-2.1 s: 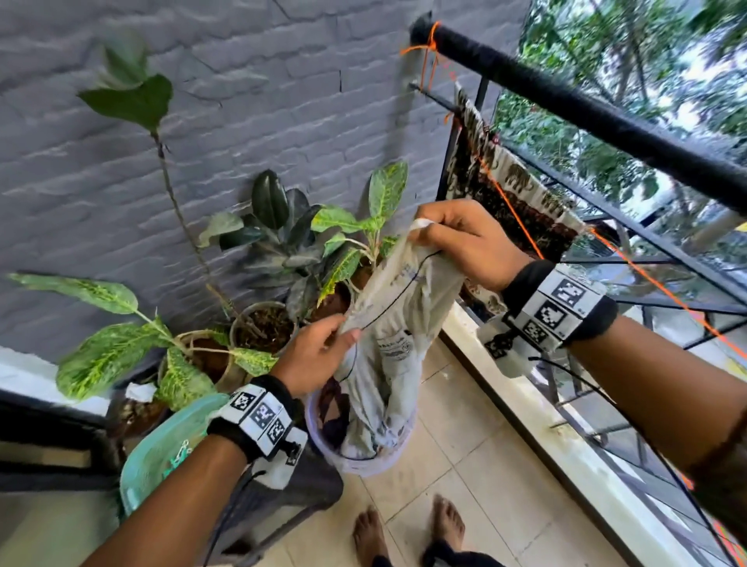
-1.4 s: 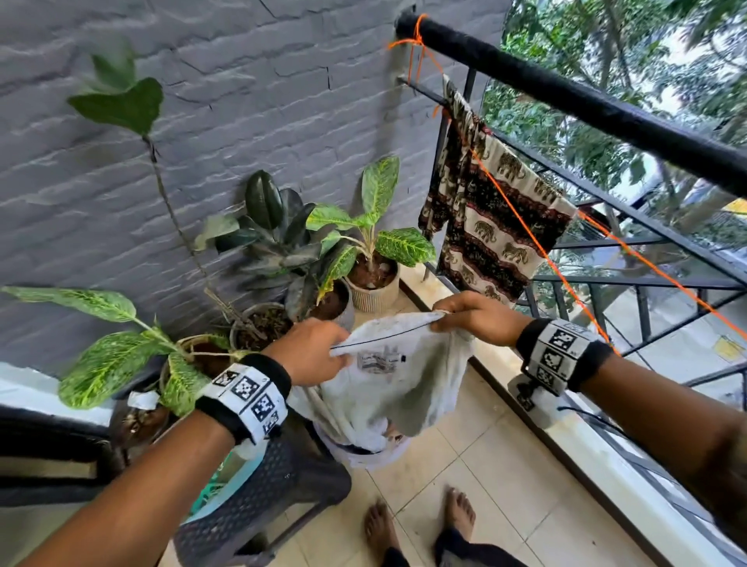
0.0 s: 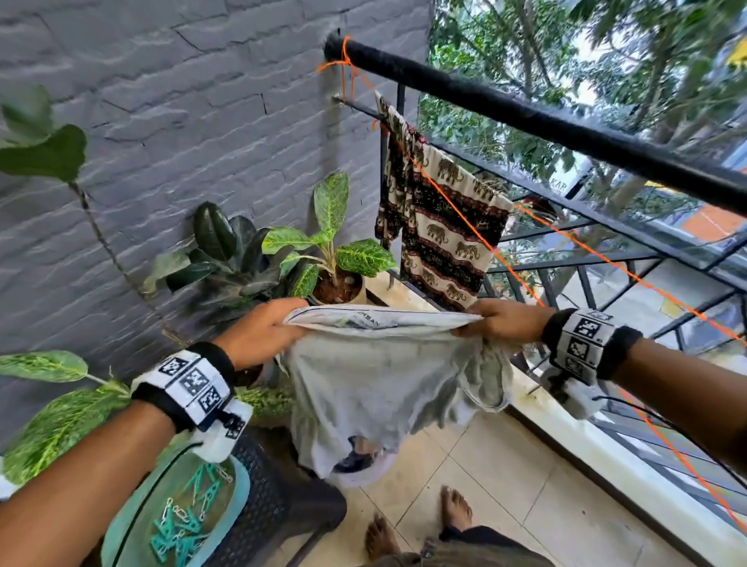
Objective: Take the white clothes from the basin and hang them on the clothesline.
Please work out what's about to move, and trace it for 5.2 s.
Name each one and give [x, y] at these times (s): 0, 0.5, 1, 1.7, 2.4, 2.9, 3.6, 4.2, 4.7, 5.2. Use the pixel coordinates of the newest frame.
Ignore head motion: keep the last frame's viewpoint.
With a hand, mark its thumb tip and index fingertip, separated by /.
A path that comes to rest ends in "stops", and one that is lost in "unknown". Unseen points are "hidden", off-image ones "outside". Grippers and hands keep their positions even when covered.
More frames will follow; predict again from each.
white garment: [379, 374] [402, 362] [506, 244] outside outside outside [746, 448] [745, 462] outside outside
left hand: [315, 331]/[316, 324] [309, 290]/[315, 285] [494, 143]/[532, 106] unknown
right hand: [451, 335]/[464, 339] [474, 335]/[504, 338] [543, 175]/[529, 165] unknown

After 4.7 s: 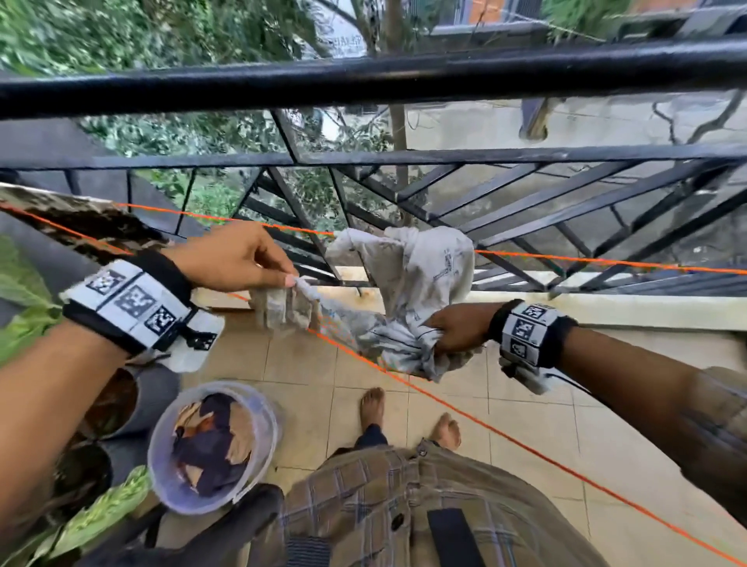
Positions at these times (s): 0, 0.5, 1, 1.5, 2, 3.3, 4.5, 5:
white garment: [403, 304] [441, 294] [455, 301] [494, 349] [566, 383] [553, 346] [612, 230] [520, 288]
left hand: [300, 286]/[301, 286] [387, 267]/[386, 269] [423, 293]/[436, 271] [468, 356]/[470, 336] [550, 356]/[527, 342] [453, 304]/[465, 280] [454, 173]/[444, 164] [408, 254]/[401, 253]
right hand: [435, 356]/[437, 355] [474, 348]/[473, 345] [503, 358]/[510, 355] [547, 384]/[547, 385] [582, 354]/[578, 346] [660, 339]/[662, 346] outside [570, 259]/[570, 263]

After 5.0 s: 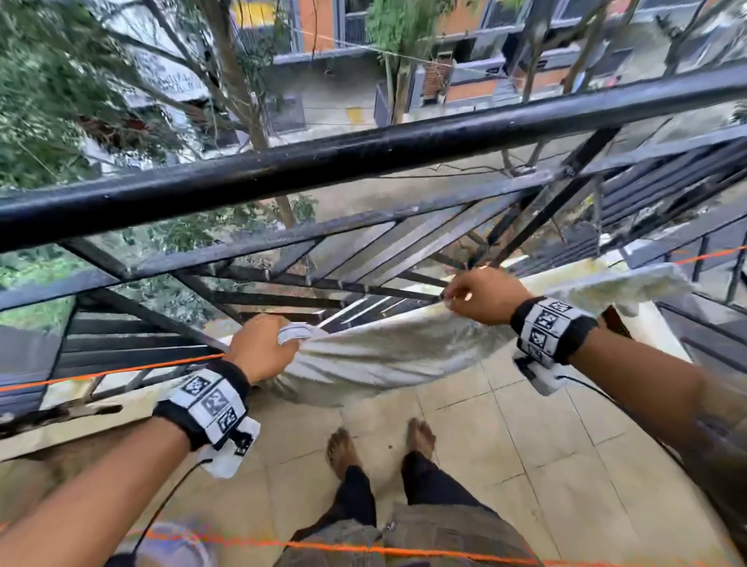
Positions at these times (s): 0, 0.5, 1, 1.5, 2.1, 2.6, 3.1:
white garment: [414, 341] [423, 314] [438, 323] [471, 326] [445, 348] [432, 357] [437, 330]
left hand: [296, 338]/[288, 337] [308, 310]/[298, 303] [299, 326]/[297, 321] [298, 333]/[300, 326] [298, 353]/[295, 336] [303, 350]/[290, 352] [286, 326]/[283, 324]
right hand: [449, 302]/[450, 304] [567, 314]/[573, 311] [601, 276]/[592, 280] [646, 237]/[648, 265] [599, 242]/[613, 258] [567, 298]/[571, 299] [581, 289]/[575, 300]

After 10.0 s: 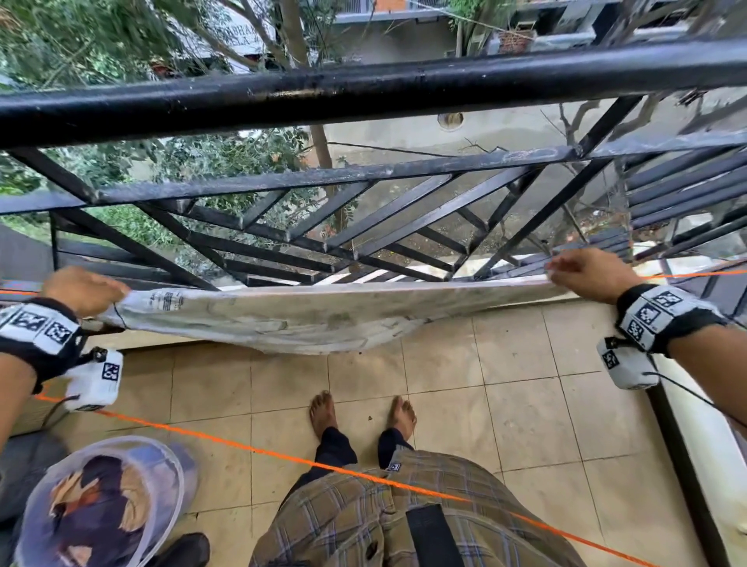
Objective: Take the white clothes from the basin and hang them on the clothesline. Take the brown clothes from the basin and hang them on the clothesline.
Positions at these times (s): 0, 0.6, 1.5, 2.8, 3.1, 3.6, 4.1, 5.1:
white garment: [333, 313] [354, 315] [305, 304] [276, 313] [282, 298] [267, 274] stops
brown and purple patterned cloth: [100, 509] [100, 509] [100, 509] [100, 509] [100, 509] [100, 509] [100, 509] [88, 522]
left hand: [121, 288]/[123, 294] [154, 305]/[167, 303] outside outside outside outside outside outside
right hand: [554, 273]/[549, 269] [534, 290]/[532, 287] [345, 275]/[347, 273] [369, 304]/[359, 298] [355, 293]/[354, 280] [147, 319]/[153, 310] outside [78, 528]/[80, 523]

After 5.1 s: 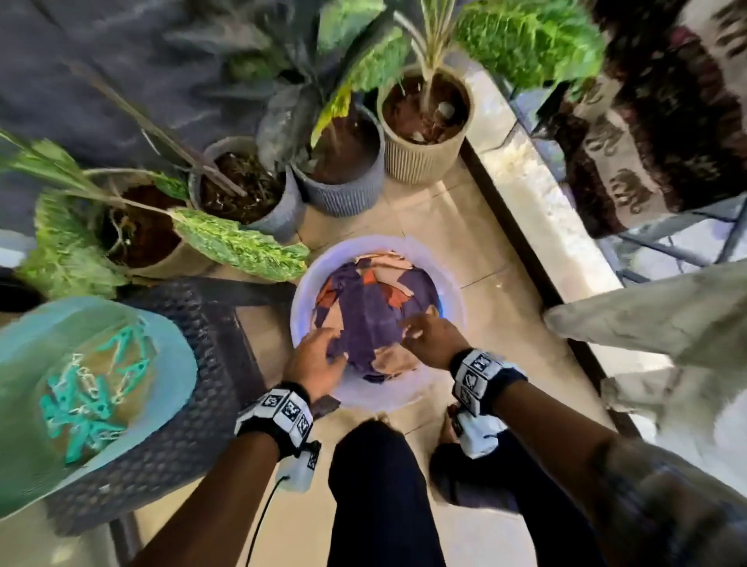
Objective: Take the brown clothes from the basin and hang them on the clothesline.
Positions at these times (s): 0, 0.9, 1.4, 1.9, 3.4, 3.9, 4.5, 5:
brown and purple patterned cloth: [373, 313] [362, 329] [386, 338] [433, 449] outside hidden [507, 362] hidden
left hand: [342, 357]/[340, 338] [345, 383]/[331, 320] [339, 308]/[360, 270] unknown
right hand: [403, 340]/[398, 329] [373, 351]/[368, 345] [465, 336]/[453, 325] unknown

